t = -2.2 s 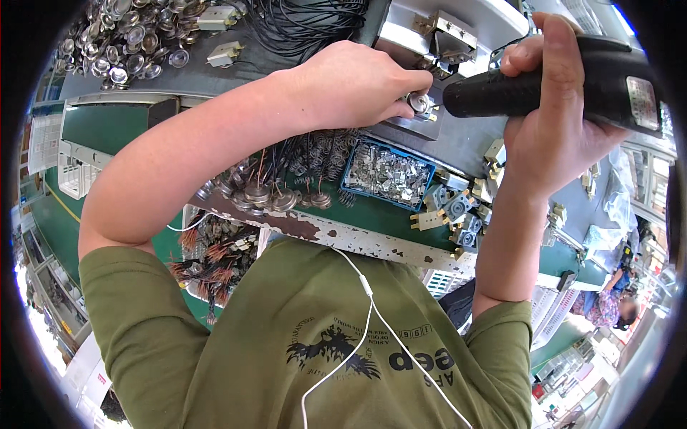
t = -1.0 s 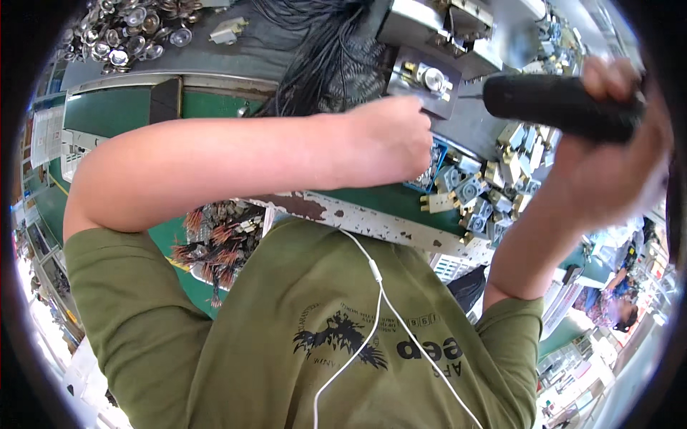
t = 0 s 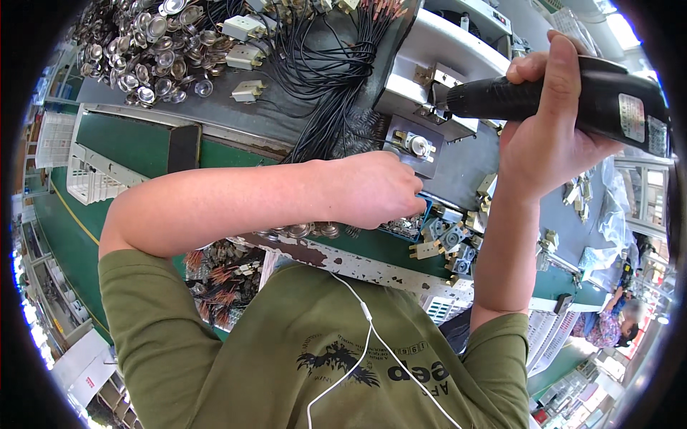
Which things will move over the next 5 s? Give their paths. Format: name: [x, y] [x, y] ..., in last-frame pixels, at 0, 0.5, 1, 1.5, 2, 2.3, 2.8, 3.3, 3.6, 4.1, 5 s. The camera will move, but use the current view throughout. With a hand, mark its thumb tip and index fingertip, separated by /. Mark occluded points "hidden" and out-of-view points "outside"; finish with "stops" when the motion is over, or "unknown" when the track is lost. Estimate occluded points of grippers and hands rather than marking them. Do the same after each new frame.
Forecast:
black electric screwdriver: [558, 101] [558, 114] [574, 118] [564, 100] [556, 80] [546, 116] [524, 106] [481, 107] [488, 101] [564, 116] [551, 89]
thermostat housing with metal disc: [414, 145] [414, 145] [419, 149] [421, 149] [420, 150] [422, 147] [421, 151] [419, 146] [422, 149] [415, 159] [255, 21]
left hand: [386, 212]/[397, 205] [405, 150]/[402, 140] [399, 159]/[397, 148] [396, 155]/[392, 146] [396, 155]/[395, 150] [396, 153]/[396, 147] [394, 154]/[396, 150] [398, 152]/[395, 131] [404, 151]/[395, 131] [391, 167]/[411, 153] [353, 147]/[350, 139]
right hand: [564, 43]/[569, 43] [530, 40]/[543, 40] [560, 50]/[568, 49] [556, 41]/[563, 41] [520, 14]/[529, 15] [524, 42]/[533, 39] [467, 40]/[509, 35] [444, 39]/[465, 34] [427, 48]/[476, 25] [580, 69]/[593, 70] [517, 154]/[526, 123]

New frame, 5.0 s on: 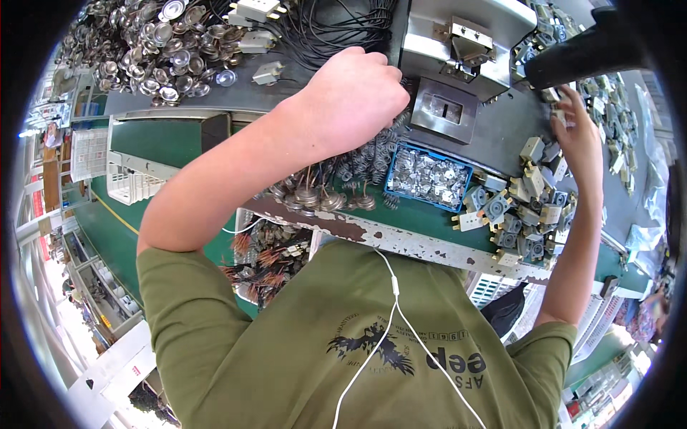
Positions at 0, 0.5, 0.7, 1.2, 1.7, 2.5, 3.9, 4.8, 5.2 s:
grey thermostat housing with brass terminals: hidden [561, 149] [553, 135] [444, 107] [446, 104] [446, 104] hidden hidden hidden
metal sensor disc with black capillary lead: hidden hidden hidden [360, 200] [390, 205] [467, 140] [455, 130] [456, 139] [452, 123]
left hand: [382, 115]/[378, 108] [386, 95]/[385, 91] [391, 80]/[391, 72] [368, 58]/[368, 48] [367, 82]/[376, 71] [429, 87]/[432, 74] [431, 121]/[425, 110] [431, 153]/[437, 126] [434, 114]/[447, 97]
right hand: [558, 116]/[563, 83] [576, 164]/[582, 106] [563, 154]/[565, 94] [459, 123]/[464, 113] [384, 171]/[391, 119] [479, 148]/[464, 121] [468, 129]/[455, 117] [501, 143]/[501, 105] [630, 91]/[621, 48]

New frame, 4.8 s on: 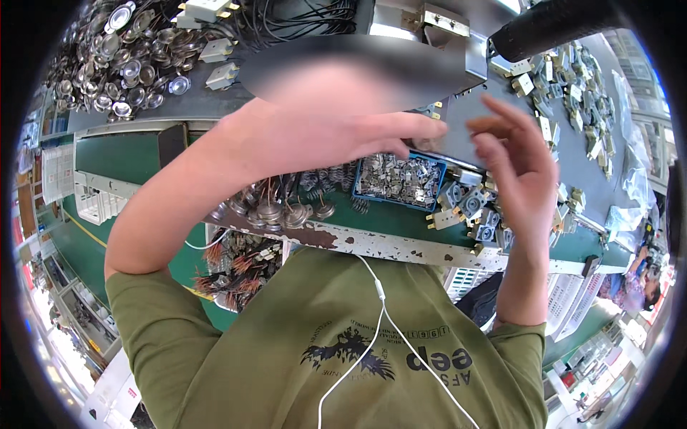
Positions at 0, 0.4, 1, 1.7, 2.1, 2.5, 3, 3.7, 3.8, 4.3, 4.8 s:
black electric screwdriver: [564, 19] [564, 19] [593, 71] [579, 31] [576, 28] outside outside [568, 74] [566, 74] [557, 75] [564, 74]
metal sensor disc with black capillary lead: [427, 140] [421, 121] [415, 101] [417, 104] stops
left hand: [399, 153]/[404, 123] [400, 109]/[413, 90] [395, 100]/[413, 88] [392, 108]/[403, 97] [385, 103]/[406, 96] [390, 105]/[412, 94] [392, 105]/[416, 95] [398, 106]/[411, 90] [399, 105]/[410, 90] [393, 104]/[415, 89] [400, 105]/[415, 90]
right hand: [476, 138]/[475, 96] [628, 91]/[619, 44] unknown

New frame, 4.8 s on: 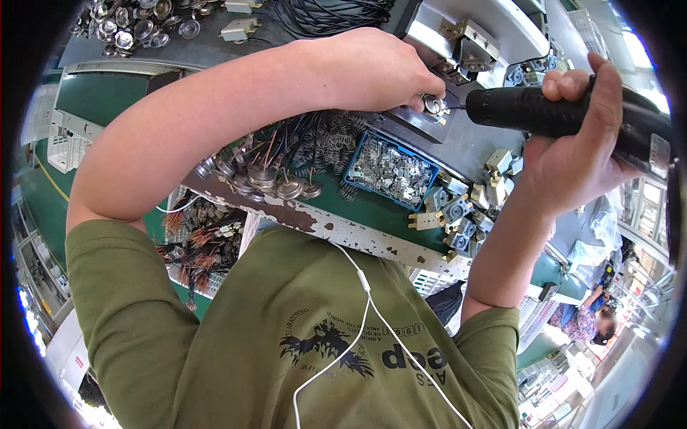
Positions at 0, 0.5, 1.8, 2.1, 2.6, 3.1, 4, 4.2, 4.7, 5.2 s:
black electric screwdriver: [574, 115] [569, 111] [554, 103] [605, 156] [617, 140] [615, 135] [580, 34] [586, 44] [587, 120] [565, 81]
left hand: [412, 103]/[427, 94] [408, 104]/[436, 96] [418, 94]/[435, 90] [392, 165]/[386, 166] [394, 173]/[385, 171] [396, 169]/[388, 165] [400, 182]/[409, 179] [415, 158]/[416, 149] [404, 109]/[409, 99] [399, 108]/[402, 104]
right hand: [607, 78]/[598, 67] [593, 65]/[589, 58] [614, 80]/[606, 67] [647, 128]/[650, 119] unknown

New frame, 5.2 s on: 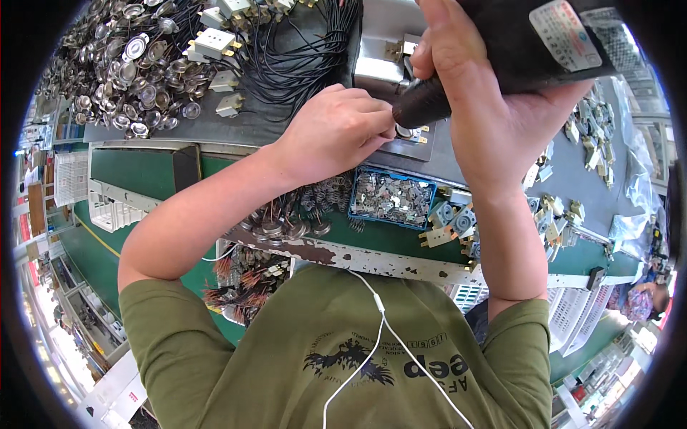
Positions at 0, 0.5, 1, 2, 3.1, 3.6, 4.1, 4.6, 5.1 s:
black electric screwdriver: [510, 56] [440, 35] [468, 45] [558, 70] [530, 27] stops
grey thermostat housing with brass terminals: hidden hidden hidden hidden hidden [498, 158] [498, 150] [479, 142] [400, 128]
metal sensor disc with black capillary lead: [406, 130] [409, 125] [412, 126] [406, 144] hidden hidden hidden hidden hidden
small coil spring: hidden hidden hidden hidden hidden hidden [352, 104] [340, 85] [325, 75]
left hand: [382, 139]/[381, 134] [385, 135]/[382, 125] [388, 139]/[383, 116] [394, 156]/[402, 141] [343, 122]/[342, 117] [341, 120]/[347, 114] [356, 113]/[359, 101] [348, 94]/[351, 81] [335, 85]/[337, 73]
right hand: [413, 13]/outside outside [385, 17]/[403, 0] [548, 18]/[554, 10] [484, 167]/[479, 143] [523, 170]/[513, 143] [506, 157]/[500, 126] [473, 163]/[480, 107] [420, 140]/[414, 122]

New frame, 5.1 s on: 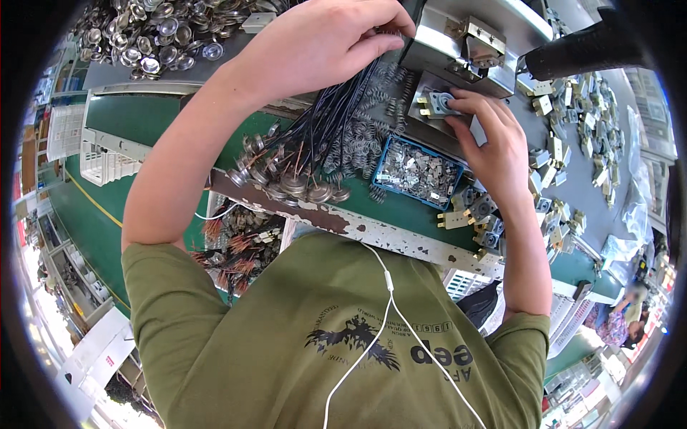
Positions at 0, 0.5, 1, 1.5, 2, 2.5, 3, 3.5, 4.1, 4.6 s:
metal sensor disc with black capillary lead: hidden hidden [337, 194] [375, 226] [460, 222] [437, 204] [451, 197] [498, 153] [473, 138] [472, 141]
left hand: [398, 44]/[401, 33] [332, 100]/[337, 96] [288, 117]/[288, 119] [316, 109]/[321, 108] [410, 96]/[410, 82] [446, 108]/[445, 97] [451, 124]/[459, 106] [435, 133]/[438, 121] [426, 112]/[428, 99] [432, 122]/[436, 110]
right hand: [456, 121]/[455, 101] [406, 156]/[397, 131] [354, 152]/[336, 136] [401, 147]/[400, 113] [440, 184]/[419, 156] [424, 189]/[409, 162] [435, 195]/[427, 165] [481, 157]/[487, 122] [489, 136]/[461, 105] [485, 139]/[461, 109]

